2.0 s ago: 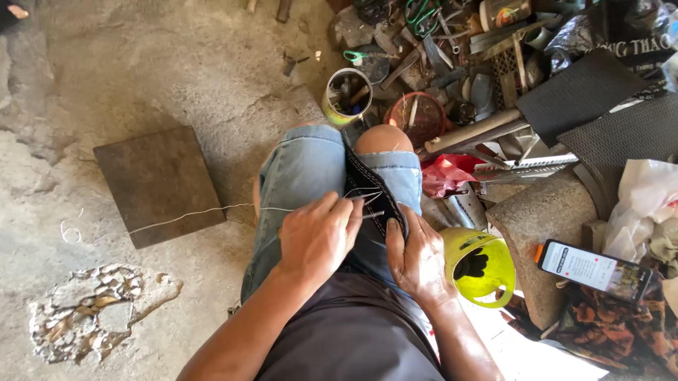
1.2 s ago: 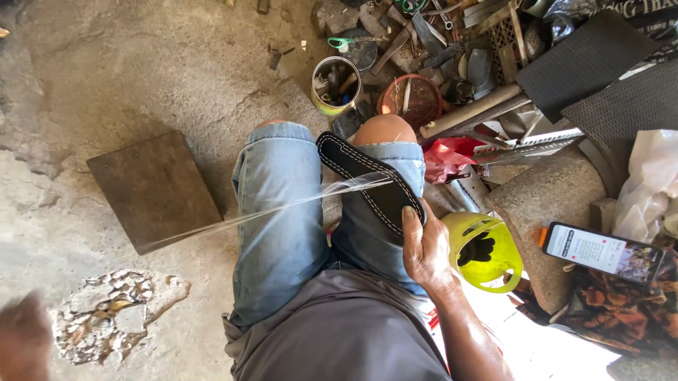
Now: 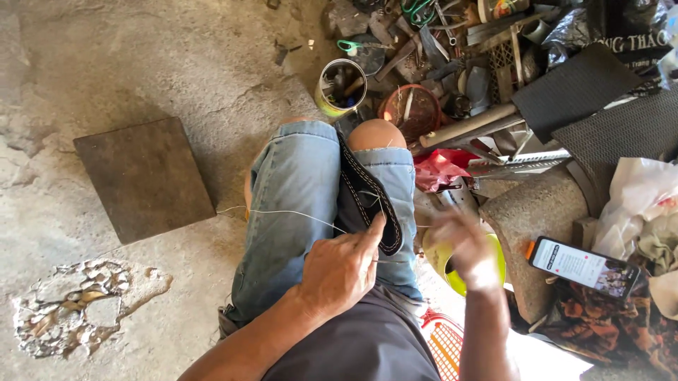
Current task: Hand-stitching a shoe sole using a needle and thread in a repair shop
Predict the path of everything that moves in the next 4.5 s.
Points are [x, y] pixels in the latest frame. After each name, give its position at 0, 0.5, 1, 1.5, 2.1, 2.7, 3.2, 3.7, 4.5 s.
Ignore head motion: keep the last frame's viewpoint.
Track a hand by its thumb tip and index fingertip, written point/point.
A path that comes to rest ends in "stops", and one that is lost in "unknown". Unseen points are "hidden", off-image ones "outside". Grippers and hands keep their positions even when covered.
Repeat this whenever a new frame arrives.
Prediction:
black shoe sole with white stitching: [369, 195] [373, 193] [374, 191] [385, 190] [380, 189] [377, 194] [375, 201] [362, 206] [360, 205]
stitching awl needle: hidden [387, 260] [396, 255] [378, 198] [404, 197] [377, 195] [379, 190] [362, 194] [357, 192]
long white thread: [291, 213] [294, 212] [292, 212] [313, 206] [318, 202] [368, 188] [366, 188] [366, 191] [370, 195]
left hand: [372, 244]/[386, 217] [377, 245]/[391, 215] [384, 243]/[396, 210] [352, 233]/[367, 201] [376, 226]/[400, 203] [349, 213]/[377, 197] [351, 208]/[381, 191] [347, 204]/[354, 197] [355, 201]/[345, 204]
right hand: [452, 226]/[447, 225] [396, 255]/[402, 205] [390, 244]/[401, 218] [419, 207]/[416, 221] [412, 207]/[407, 216] [382, 212]/[388, 202] [389, 218]/[391, 199] [380, 200]/[383, 192] [377, 216]/[374, 186]

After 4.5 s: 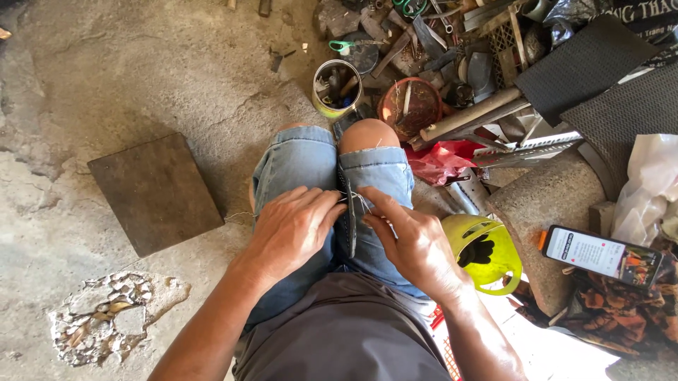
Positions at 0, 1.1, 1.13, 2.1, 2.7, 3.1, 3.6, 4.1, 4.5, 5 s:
black shoe sole with white stitching: [349, 210] [346, 209] [348, 209] [370, 196] stops
stitching awl needle: [345, 197] [338, 214] [340, 215] [378, 207] [99, 311] [112, 312] [377, 254] [383, 262] [388, 269] [386, 262]
long white thread: [358, 199] [241, 221] [241, 220] [261, 222] [268, 229] [290, 224] [270, 240] [283, 241] stops
left hand: [343, 206]/[335, 209] [324, 211]/[328, 193] [330, 215]/[335, 200] [364, 203]/[362, 197] [85, 292]/[73, 302] [90, 299]/[70, 302] [364, 249]/[365, 240] [378, 257]/[392, 219] [375, 257]/[393, 218] [375, 249]/[395, 213]
right hand: [366, 220]/[360, 190] [341, 245]/[361, 196] [350, 241]/[365, 199] [399, 218]/[399, 230] [411, 216]/[408, 228] [411, 216]/[410, 229] [408, 221]/[410, 234] [518, 182]/[503, 199] [404, 262]/[411, 204] [393, 260]/[407, 249]

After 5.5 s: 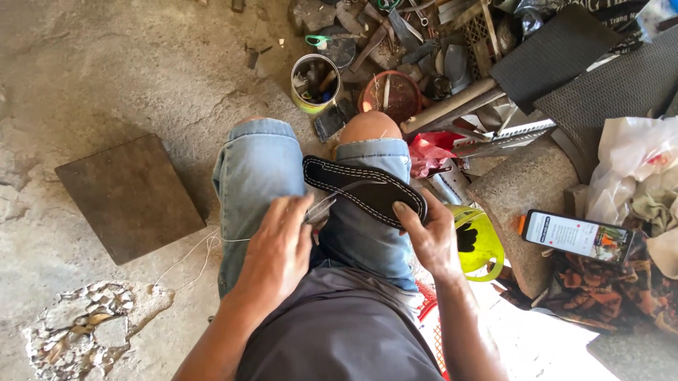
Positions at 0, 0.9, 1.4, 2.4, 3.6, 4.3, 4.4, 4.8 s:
black shoe sole with white stitching: [366, 190] [362, 188] [362, 188] [349, 193] [336, 209] [325, 214] stops
stitching awl needle: [322, 206] [379, 190] [382, 190] [359, 188] [336, 192] [279, 216] [285, 217] [322, 207]
long white thread: [235, 239] [271, 235] [273, 234] [222, 233] [212, 235] [294, 214] [299, 206] [228, 236]
left hand: [306, 228]/[317, 195] [361, 222]/[377, 196] [361, 220]/[380, 197] [336, 204]/[362, 193] [329, 202]/[323, 203] [294, 228]/[264, 238] [297, 224]/[277, 240] [323, 209]/[326, 202]
right hand: [398, 207]/[400, 209] [394, 203]/[395, 208] [395, 202]/[397, 205] [359, 214]/[366, 199] [353, 202]/[350, 189] [368, 212]/[364, 225] [382, 243]/[380, 252] [323, 247]/[353, 192]

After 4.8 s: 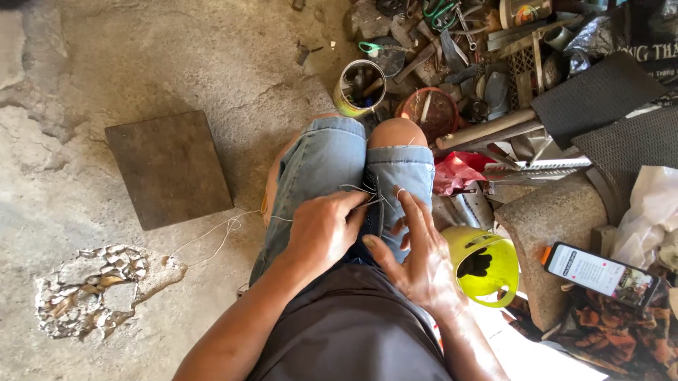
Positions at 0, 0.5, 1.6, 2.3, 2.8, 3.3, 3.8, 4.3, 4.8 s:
black shoe sole with white stitching: [373, 210] [380, 213] [395, 201] [397, 200] [395, 201] [395, 199] [396, 198] stops
stitching awl needle: [367, 204] [369, 215] hidden [400, 217] [401, 261] [409, 263] [412, 256] [416, 203] [422, 198]
long white thread: [273, 217] [278, 217] [296, 221] [300, 219] [302, 224] [307, 220] [307, 220] [322, 216] [322, 215]
left hand: [367, 206]/[371, 200] [372, 227]/[353, 244] [42, 301]/[42, 321] [389, 246]/[392, 239] [392, 256]/[415, 218] [395, 255]/[418, 218] [399, 246]/[420, 212] [390, 230]/[404, 208] [392, 224]/[416, 203]
right hand: [367, 241]/[402, 194] [384, 252]/[401, 224] [437, 233]/[433, 229] [431, 235]/[429, 227] [512, 226]/[489, 224] [420, 261]/[435, 216] [422, 239]/[422, 236] [436, 209]/[432, 218] [436, 209]/[433, 220]

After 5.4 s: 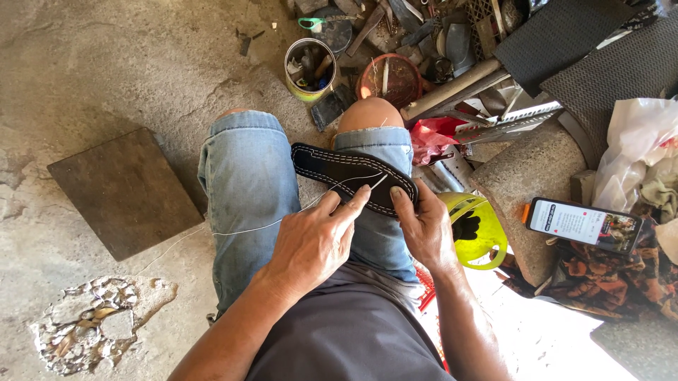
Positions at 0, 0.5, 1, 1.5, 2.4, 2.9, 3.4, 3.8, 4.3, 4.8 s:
black shoe sole with white stitching: [355, 180] [344, 187] [343, 184] [326, 201] [323, 201] [323, 201] [340, 191] [341, 194] [351, 182] [354, 181]
stitching awl needle: [376, 184] [340, 184] [332, 184] [324, 184] [292, 201] [273, 210] [344, 204] [352, 199] [363, 194] [328, 214]
long white thread: [270, 224] [191, 231] [197, 232] [335, 182] [289, 194] [295, 203] [223, 231] [223, 236] [228, 232] [241, 214]
left hand: [349, 217]/[373, 189] [310, 210]/[339, 184] [329, 200]/[358, 177] [303, 198]/[318, 193] [285, 209]/[245, 232] [279, 217]/[273, 234] [333, 198]/[331, 198] [343, 231]/[330, 252] [347, 196]/[346, 190] [79, 279]/[74, 277]
right hand: [396, 192]/[397, 203] [352, 201]/[360, 194] [356, 201]/[361, 191] [358, 193]/[361, 172] [342, 204]/[344, 173] [388, 256]/[385, 265] [350, 219]/[352, 193] [357, 212]/[349, 198] [380, 203]/[377, 201] [394, 196]/[387, 201]

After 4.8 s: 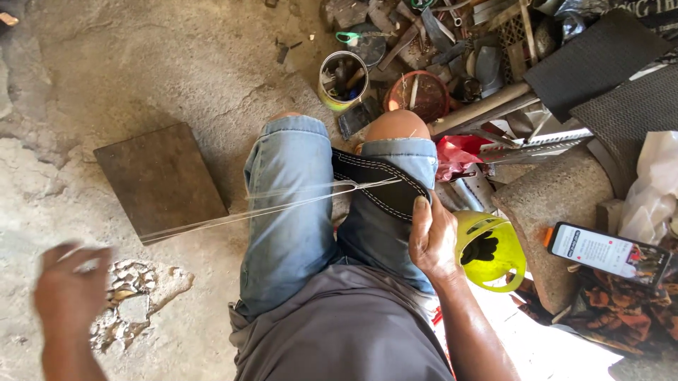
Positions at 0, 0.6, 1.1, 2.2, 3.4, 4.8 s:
stitching awl needle: [357, 213] [311, 234] hidden [399, 234] [405, 189] [382, 183]
long white thread: [265, 210] [247, 211] [283, 210] [286, 209] [302, 206] [366, 178]
left hand: [113, 255]/[109, 252] [312, 203]/[306, 180] [388, 234]/[397, 212] [388, 217]/[407, 196] [377, 216]/[395, 197] [355, 204]/[385, 186]
right hand: [422, 202]/[413, 207] [416, 209]/[413, 220] [434, 194]/[429, 198] [412, 234]/[417, 221] [420, 197]/[416, 210] [385, 201]/[396, 205]

